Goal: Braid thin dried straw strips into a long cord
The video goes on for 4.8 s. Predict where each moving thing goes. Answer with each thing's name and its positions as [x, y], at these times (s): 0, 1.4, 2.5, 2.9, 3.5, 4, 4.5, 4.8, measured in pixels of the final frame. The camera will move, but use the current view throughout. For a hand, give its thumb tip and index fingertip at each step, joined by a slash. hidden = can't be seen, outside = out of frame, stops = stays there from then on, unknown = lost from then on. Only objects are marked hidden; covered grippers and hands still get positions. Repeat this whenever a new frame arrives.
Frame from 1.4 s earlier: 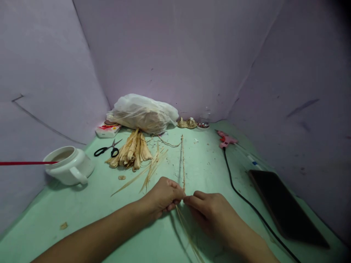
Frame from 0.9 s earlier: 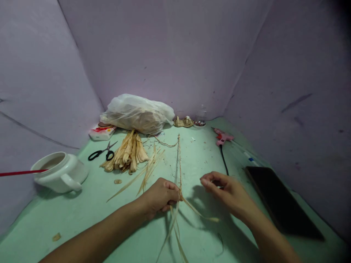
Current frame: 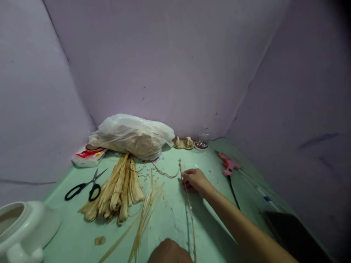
braided straw cord with loose ends: [187, 196] [184, 177] [182, 175] [177, 182] [177, 183] [181, 181] [180, 183] [180, 184]
left hand: outside [176, 228]/[178, 214] [148, 174]/[146, 181] [122, 154]/[121, 148] [165, 178]/[167, 182] [162, 171]/[162, 175] [178, 186]/[178, 192] [178, 189]/[178, 193]
right hand: [180, 175]/[182, 177] [183, 179]/[183, 179] [186, 179]/[184, 177] [184, 187]/[180, 186] [183, 187]/[178, 183] [185, 185]/[183, 186] [180, 185]/[181, 184] [178, 188]/[179, 181]

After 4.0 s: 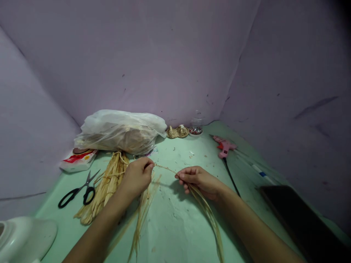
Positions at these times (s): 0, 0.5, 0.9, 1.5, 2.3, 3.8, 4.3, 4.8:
left hand: [153, 165]/[155, 169] [171, 178]/[172, 184] [172, 180]/[173, 184] [171, 180]/[171, 183] [166, 180]/[169, 183] [169, 176]/[169, 178] [166, 173]/[166, 175] [165, 174]/[167, 176]
right hand: [178, 175]/[177, 177] [174, 176]/[175, 175] [173, 180]/[173, 172] [173, 175]/[175, 173] [172, 179]/[172, 177] [171, 174]/[170, 181] [168, 176]/[166, 170] [172, 171]/[172, 174]

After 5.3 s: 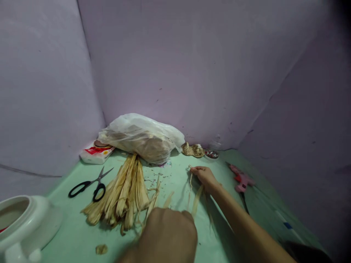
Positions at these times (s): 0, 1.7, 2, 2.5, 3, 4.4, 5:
braided straw cord with loose ends: [191, 179] [191, 170] [194, 171] [190, 174] [189, 177] stops
left hand: [184, 235]/[185, 229] [153, 129]/[147, 137] [146, 117]/[144, 116] [189, 174]/[184, 181] [186, 185]/[187, 186] [192, 184]/[191, 183] [193, 184]/[190, 186]
right hand: [191, 169]/[191, 173] [193, 176]/[191, 181] [199, 187]/[194, 185] [205, 185]/[200, 184] [196, 186]/[194, 187] stops

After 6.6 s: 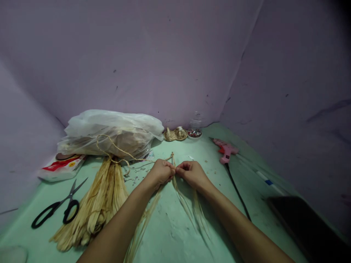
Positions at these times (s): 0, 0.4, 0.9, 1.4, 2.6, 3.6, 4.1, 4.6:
left hand: [174, 174]/[177, 174] [173, 172]/[172, 174] [185, 187]/[187, 185] [177, 170]/[181, 171] [175, 172]/[172, 174] [174, 176]/[176, 176] [172, 174]/[172, 174] [181, 182]/[179, 183]
right hand: [177, 170]/[176, 172] [178, 169]/[176, 171] [179, 169]/[179, 168] [180, 170]/[180, 172] [180, 178]/[179, 181] [178, 173]/[179, 174] stops

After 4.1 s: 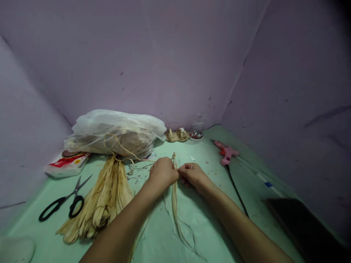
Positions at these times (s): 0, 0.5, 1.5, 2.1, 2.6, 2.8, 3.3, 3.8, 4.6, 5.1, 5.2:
left hand: [174, 173]/[174, 173] [183, 181]/[181, 182] [178, 173]/[177, 174] [178, 173]/[177, 176] [179, 175]/[176, 174] [178, 174]/[176, 174] [176, 174]/[176, 174] [174, 175]/[175, 176] [173, 167]/[174, 163] [176, 174]/[177, 170] [176, 175]/[177, 171]
right hand: [179, 173]/[181, 175] [181, 173]/[181, 174] [181, 173]/[180, 174] [187, 175]/[181, 177] [190, 181]/[181, 183] [200, 196]/[196, 199] [179, 171]/[177, 170] [179, 174]/[179, 175] stops

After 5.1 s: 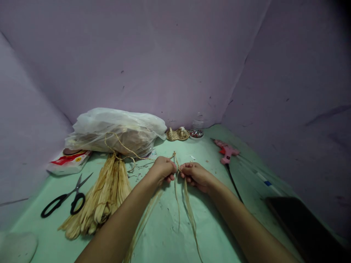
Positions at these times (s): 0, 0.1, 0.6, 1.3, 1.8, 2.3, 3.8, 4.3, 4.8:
left hand: [176, 172]/[177, 169] [176, 173]/[177, 169] [178, 169]/[179, 169] [180, 172]/[183, 173] [179, 173]/[177, 173] [180, 173]/[178, 173] [180, 180]/[178, 180] [175, 171]/[179, 170] [179, 175]/[176, 176]

